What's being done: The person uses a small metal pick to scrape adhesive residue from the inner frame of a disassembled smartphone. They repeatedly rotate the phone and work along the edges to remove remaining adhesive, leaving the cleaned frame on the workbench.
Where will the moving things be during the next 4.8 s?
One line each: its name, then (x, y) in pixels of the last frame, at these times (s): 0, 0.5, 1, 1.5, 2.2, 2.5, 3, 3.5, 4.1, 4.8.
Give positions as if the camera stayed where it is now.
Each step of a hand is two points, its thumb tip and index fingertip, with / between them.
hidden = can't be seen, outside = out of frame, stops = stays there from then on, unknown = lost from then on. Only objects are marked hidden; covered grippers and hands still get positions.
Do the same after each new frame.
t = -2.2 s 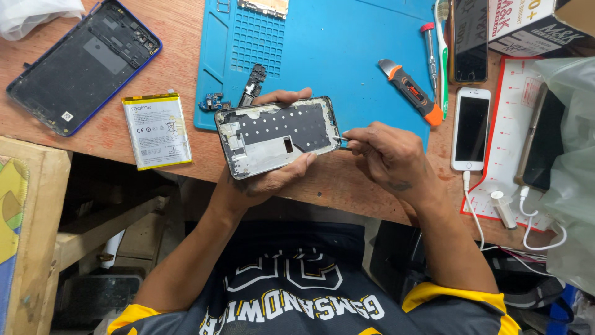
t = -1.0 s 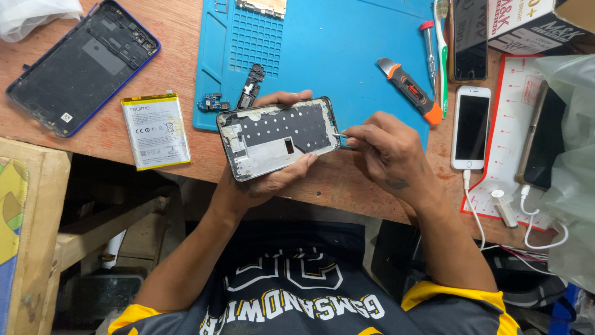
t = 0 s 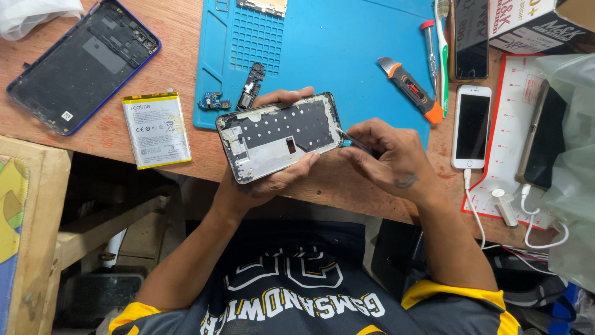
smartphone inner frame: (280, 137) (279, 139) (281, 141) (283, 142) (282, 140) (283, 143) (296, 156) (302, 158) (295, 154) (291, 152)
small metal pick: (360, 145) (361, 140) (356, 136) (376, 122) (367, 210) (368, 163) (340, 144) (335, 140) (330, 137) (348, 146)
left hand: (314, 160)/(300, 99) (313, 160)/(298, 99) (315, 159)/(300, 101) (316, 160)/(302, 104) (317, 159)/(300, 107) (323, 160)/(301, 109) (334, 170)/(305, 118) (335, 159)/(299, 124) (334, 158)/(294, 122) (333, 163)/(302, 132)
right hand: (346, 150)/(350, 135) (350, 140)/(349, 135) (353, 135)/(347, 133) (376, 123)/(370, 119) (364, 211)/(360, 203) (371, 180)/(362, 145) (347, 164)/(341, 139) (340, 162)/(335, 138) (337, 158)/(331, 130) (339, 145)/(333, 126)

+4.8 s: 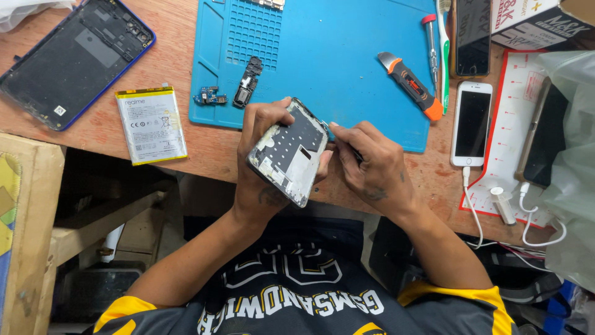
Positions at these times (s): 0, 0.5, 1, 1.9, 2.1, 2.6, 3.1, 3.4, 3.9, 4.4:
smartphone inner frame: (290, 152) (290, 157) (300, 163) (304, 163) (306, 165) (293, 157) (294, 157) (297, 159) (296, 158) (288, 151)
small metal pick: (348, 144) (357, 140) (333, 141) (333, 138) (333, 137) (349, 145) (353, 144) (344, 144) (340, 145) (332, 133)
right hand: (339, 143)/(333, 124) (350, 142)/(343, 122) (343, 158)/(333, 136) (343, 158)/(336, 134) (340, 157)/(334, 133) (343, 150)/(334, 130) (350, 150)/(338, 130) (349, 153)/(332, 130) (341, 154)/(328, 126) (334, 144)/(321, 119)

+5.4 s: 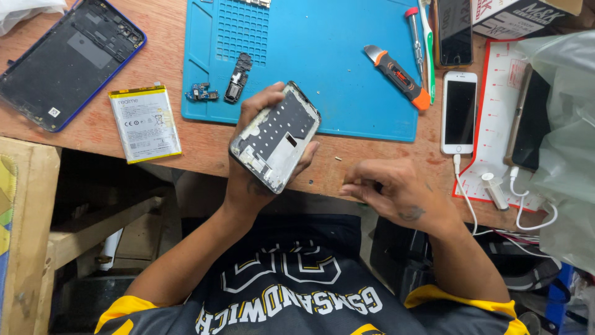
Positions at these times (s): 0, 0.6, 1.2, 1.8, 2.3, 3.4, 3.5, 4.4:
small metal pick: (364, 183) (374, 197) (376, 152) (333, 122) (352, 118) (338, 119) (337, 123) (368, 163)
left hand: (316, 149)/(283, 100) (324, 151)/(293, 98) (291, 166)/(224, 99) (317, 160)/(292, 99) (303, 153)/(298, 95) (301, 147)/(296, 94) (301, 147)/(296, 92) (352, 177)/(356, 145)
right hand: (345, 187)/(347, 179) (358, 211)/(354, 179) (370, 169)/(371, 127) (346, 141)/(336, 115) (360, 131)/(332, 112) (347, 128)/(336, 119) (354, 131)/(337, 121) (366, 168)/(360, 164)

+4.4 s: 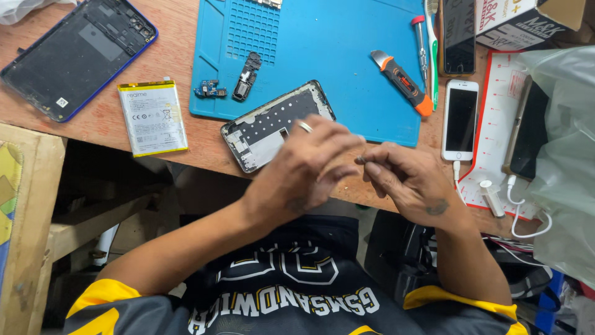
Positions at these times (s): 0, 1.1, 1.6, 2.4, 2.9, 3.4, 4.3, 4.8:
small metal pick: (370, 163) (339, 123) (333, 113) (347, 118) (351, 128) (347, 128) (338, 116) (337, 111)
left hand: (355, 175)/(360, 143) (320, 138)/(314, 87) (318, 137)/(314, 85) (319, 136)/(308, 82) stops
right hand: (368, 168)/(362, 163) (344, 138)/(341, 121) (338, 138)/(333, 115) (349, 121)/(341, 108) (351, 137)/(347, 118) (344, 136)/(340, 116) (348, 134)/(339, 112) (351, 125)/(337, 106)

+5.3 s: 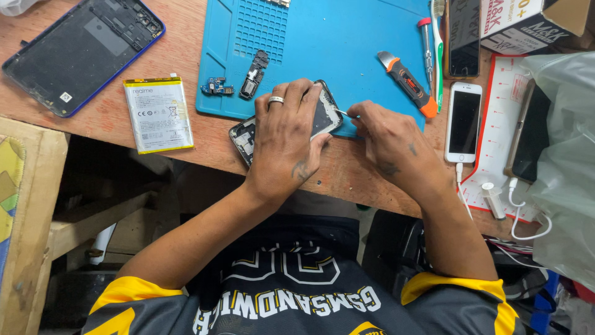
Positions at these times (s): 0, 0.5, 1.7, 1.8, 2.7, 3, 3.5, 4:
smartphone inner frame: (286, 126) (286, 125) (296, 135) stops
small metal pick: (351, 115) (358, 115) (346, 109) (344, 107) (359, 116) (352, 108) (347, 108) (340, 104)
left hand: (328, 137)/(318, 87) (328, 136)/(318, 85) (331, 138)/(306, 77) stops
right hand: (364, 127)/(355, 113) (363, 125)/(359, 110) (353, 120)/(344, 106) (356, 119)/(344, 104) (352, 117)/(348, 102) (357, 120)/(348, 102) (364, 124)/(346, 107) (358, 121)/(340, 102)

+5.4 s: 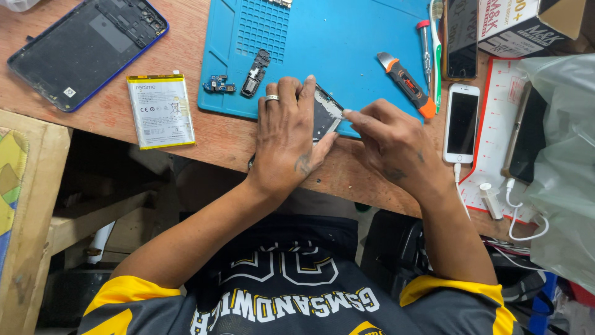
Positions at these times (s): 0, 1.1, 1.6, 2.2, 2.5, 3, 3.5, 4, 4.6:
small metal pick: (348, 114) (341, 104) (349, 115) (356, 98) (341, 97) (334, 97) (342, 100) (379, 176) (369, 221)
right hand: (356, 138)/(346, 112) (360, 121)/(342, 101) (348, 122)/(346, 112) (337, 107)/(346, 96) (336, 103)/(344, 99) (335, 103)/(345, 99) (344, 110)/(351, 105) (379, 184)/(371, 172) (352, 234)/(346, 212)

